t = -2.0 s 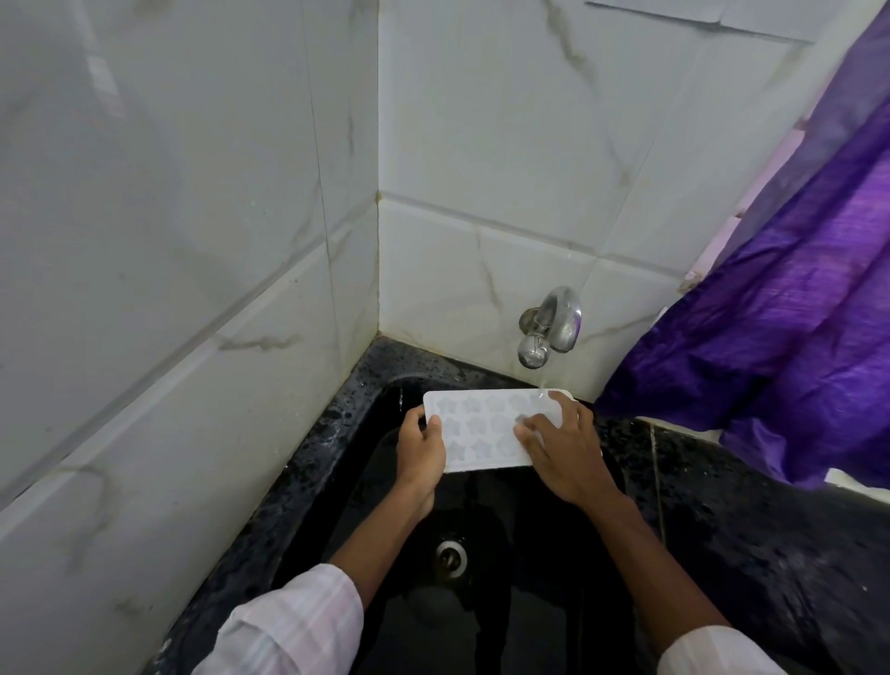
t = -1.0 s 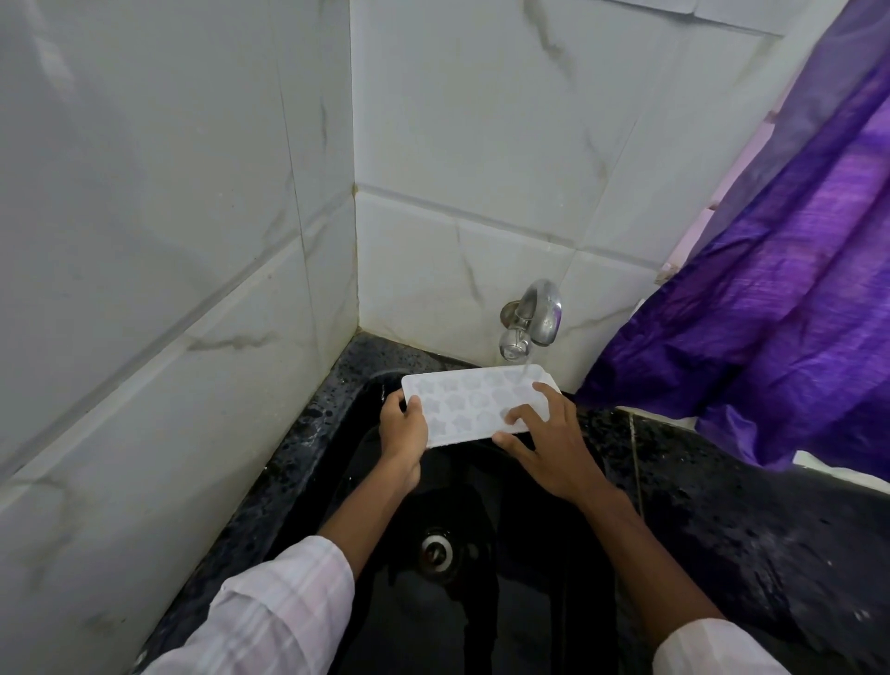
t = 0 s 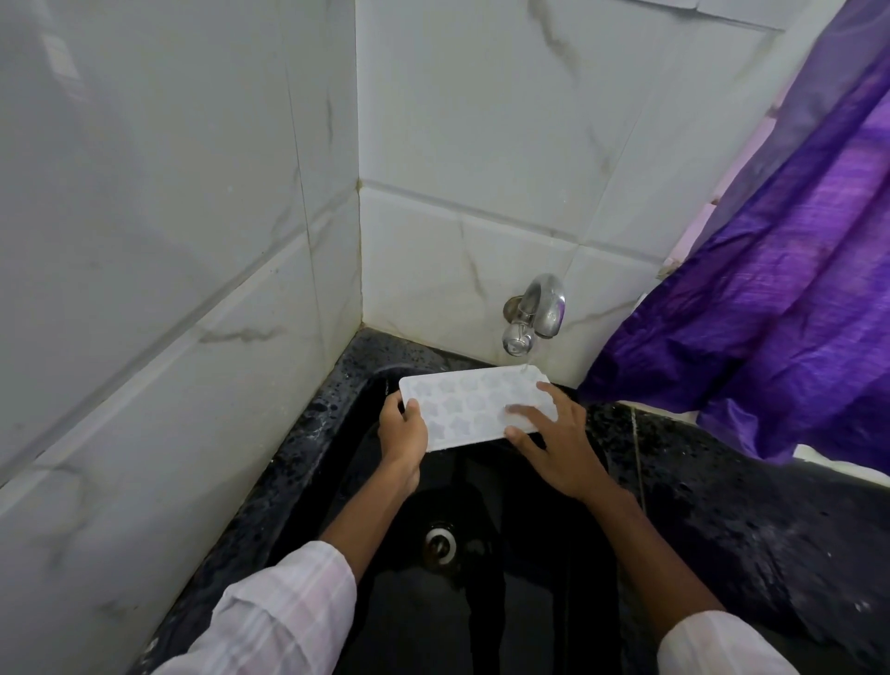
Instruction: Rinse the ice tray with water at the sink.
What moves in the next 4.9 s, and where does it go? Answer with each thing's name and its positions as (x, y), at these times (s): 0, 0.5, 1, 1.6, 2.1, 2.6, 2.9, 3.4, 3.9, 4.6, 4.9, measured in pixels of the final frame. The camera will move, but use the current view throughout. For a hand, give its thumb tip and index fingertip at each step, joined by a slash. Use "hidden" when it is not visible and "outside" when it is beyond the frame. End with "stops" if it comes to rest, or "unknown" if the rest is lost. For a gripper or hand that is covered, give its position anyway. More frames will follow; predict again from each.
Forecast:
white ice tray: (478, 406) (468, 464) (497, 440) (461, 475) (455, 443) (460, 446) (505, 431) (509, 469) (502, 492) (485, 554) (508, 564)
left hand: (408, 400)/(412, 392) (390, 452)/(396, 441) (400, 437)/(404, 424) (378, 447)/(381, 442) (364, 448)/(366, 445) (372, 440)/(375, 431) (403, 423)/(411, 414) (414, 462)/(419, 456) (407, 487)/(413, 479) (385, 549)/(383, 523) (408, 545)/(401, 527)
right hand: (509, 432)/(511, 409) (536, 472)/(536, 470) (569, 466)/(569, 459) (565, 389)/(559, 389) (521, 329)/(511, 330) (565, 426)/(546, 421) (592, 459)/(594, 445) (599, 496)/(595, 492) (596, 521)/(593, 521) (585, 573)/(588, 570) (624, 565)/(624, 545)

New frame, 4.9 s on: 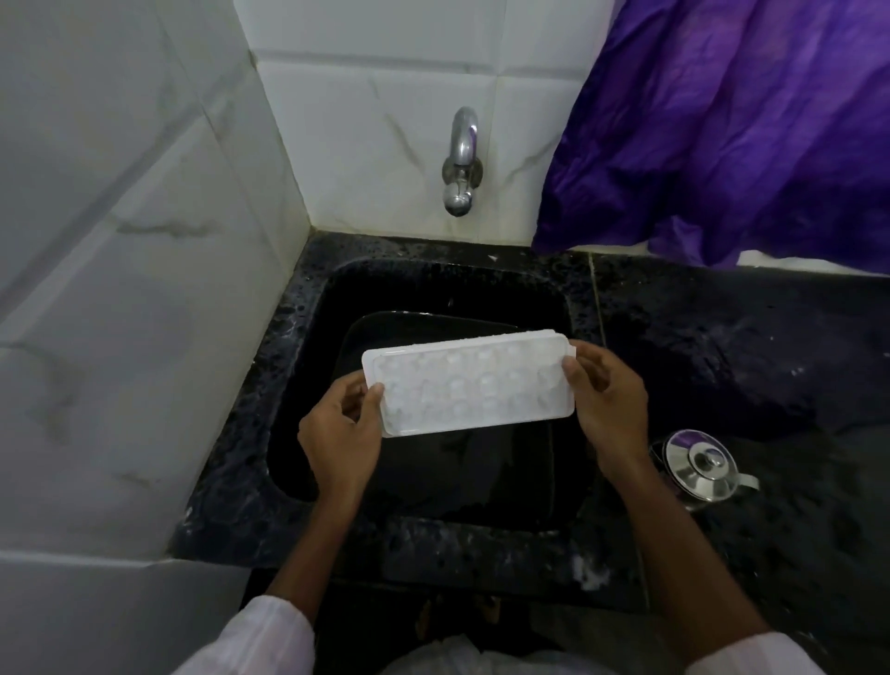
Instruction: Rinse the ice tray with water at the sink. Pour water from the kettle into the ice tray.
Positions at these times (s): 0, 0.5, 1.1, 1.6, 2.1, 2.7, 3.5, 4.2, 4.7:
white ice tray: (470, 384) (638, 344) (694, 398) stops
small steel-lidded kettle: (698, 468) (698, 468) (698, 468) (698, 468) (698, 471) (728, 465) (746, 419) (728, 407) (727, 402)
left hand: (376, 383)/(369, 372) (528, 335)/(528, 313) (621, 393)/(619, 370) (606, 402)/(598, 388) (649, 482)/(644, 457) (673, 463)/(681, 447) (614, 421)/(614, 408) (614, 428)/(614, 410) (615, 429)/(615, 410)
right hand: (566, 359)/(566, 344) (759, 346)/(763, 326) (784, 411)/(778, 394) (790, 422)/(779, 415) (753, 471)/(740, 496) (773, 460)/(784, 490) (763, 398)/(787, 423) (734, 390)/(764, 407) (731, 383)/(760, 399)

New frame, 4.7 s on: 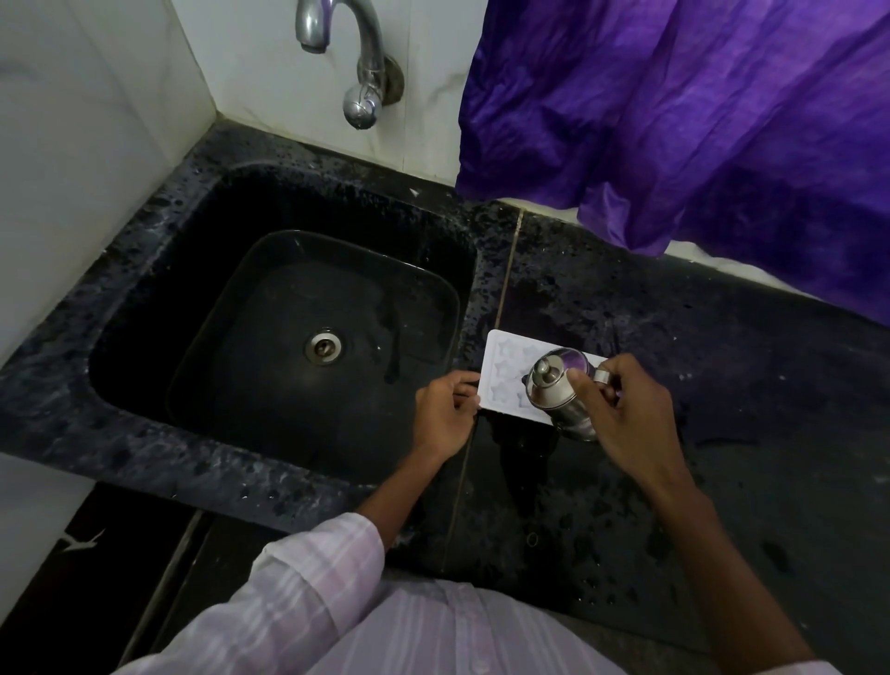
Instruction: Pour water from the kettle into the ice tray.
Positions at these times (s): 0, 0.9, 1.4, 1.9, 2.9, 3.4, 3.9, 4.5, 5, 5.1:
small steel-lidded kettle: (563, 390) (565, 355) (584, 358) (591, 368) (596, 397) (607, 409) (623, 415) (622, 397) (623, 379) (625, 377)
right hand: (574, 371)/(597, 393) (577, 334)/(600, 353) (596, 335)/(618, 355) (605, 344)/(626, 362) (607, 380)/(631, 400) (614, 396)/(641, 417) (632, 404)/(660, 426) (634, 381)/(659, 399) (634, 360)/(661, 379) (635, 358)/(660, 376)

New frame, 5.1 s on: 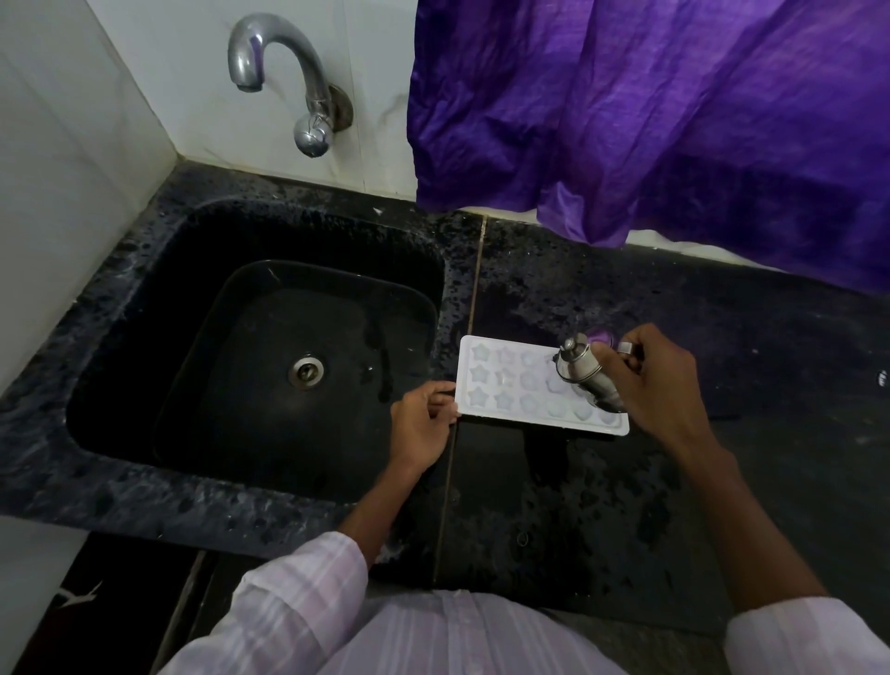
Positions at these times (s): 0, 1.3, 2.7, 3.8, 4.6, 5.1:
small steel-lidded kettle: (591, 367) (619, 387) (636, 416) (641, 389) (644, 369) (648, 368)
right hand: (597, 348)/(623, 362) (627, 370)/(655, 386) (642, 409)/(671, 429) (647, 378)/(675, 391) (646, 357)/(674, 367) (651, 354)/(681, 365)

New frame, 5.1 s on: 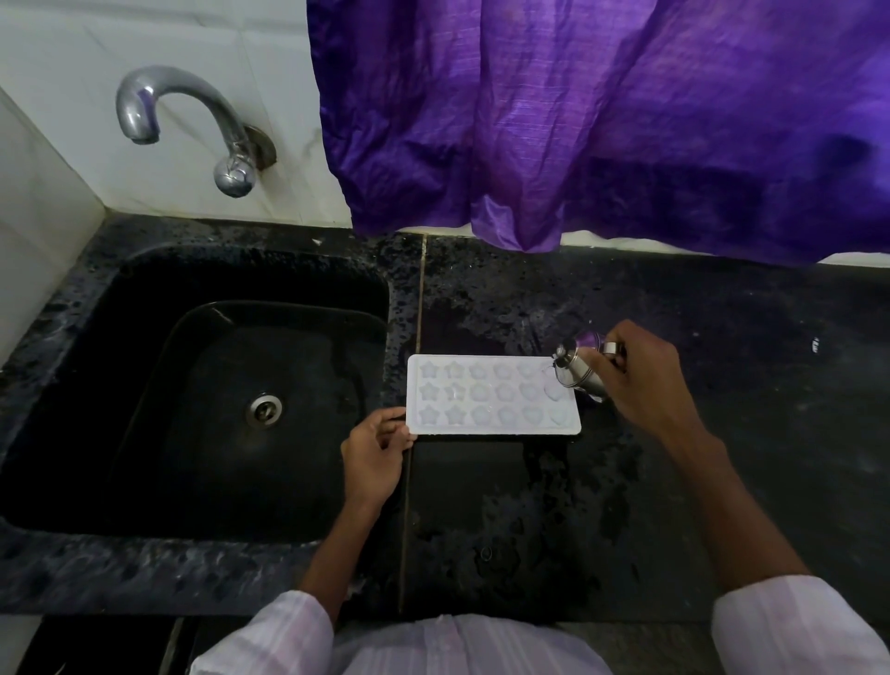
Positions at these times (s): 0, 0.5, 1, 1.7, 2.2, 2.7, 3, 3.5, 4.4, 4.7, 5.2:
small steel-lidded kettle: (583, 366) (599, 364) (603, 370) (604, 386) (604, 396) (605, 411) (599, 413) (577, 403) (544, 387) (529, 401) (478, 394)
right hand: (584, 352)/(611, 360) (600, 350)/(625, 358) (605, 359)/(633, 366) (605, 379)/(636, 387) (605, 391)/(637, 399) (603, 407)/(634, 414) (597, 410)/(630, 416) (576, 401)/(608, 407) (539, 381)/(571, 384) (526, 398)/(559, 400) (472, 391)/(502, 390)

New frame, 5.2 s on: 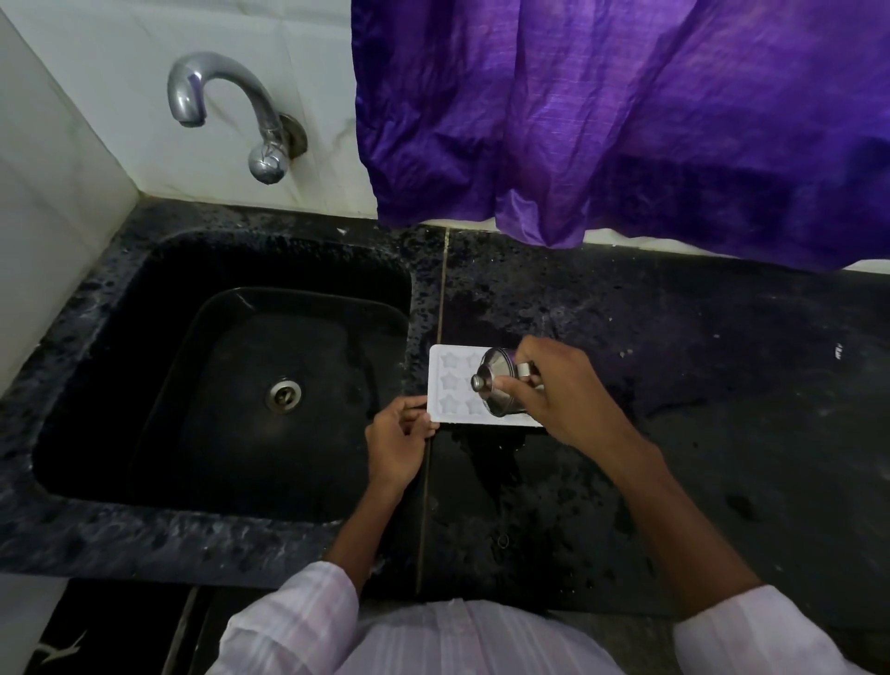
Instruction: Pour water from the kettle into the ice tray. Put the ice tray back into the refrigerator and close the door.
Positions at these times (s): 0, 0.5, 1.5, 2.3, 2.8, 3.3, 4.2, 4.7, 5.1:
small steel-lidded kettle: (503, 383) (496, 341) (536, 366) (480, 450) (466, 461) stops
left hand: (422, 416)/(425, 402) (421, 416)/(425, 403) (421, 418)/(422, 403) (440, 445)/(445, 434) (428, 454)/(430, 440) (425, 454)/(426, 440) (419, 370)/(416, 358) (426, 373)/(433, 358) (435, 357)/(436, 343)
right hand: (497, 380)/(528, 379) (486, 340)/(511, 332) (533, 353)/(567, 360) (512, 443)/(526, 465) (492, 468)/(502, 479) (492, 465)/(501, 459) (606, 387)/(607, 380) (595, 380)/(588, 374) (609, 372)/(600, 366)

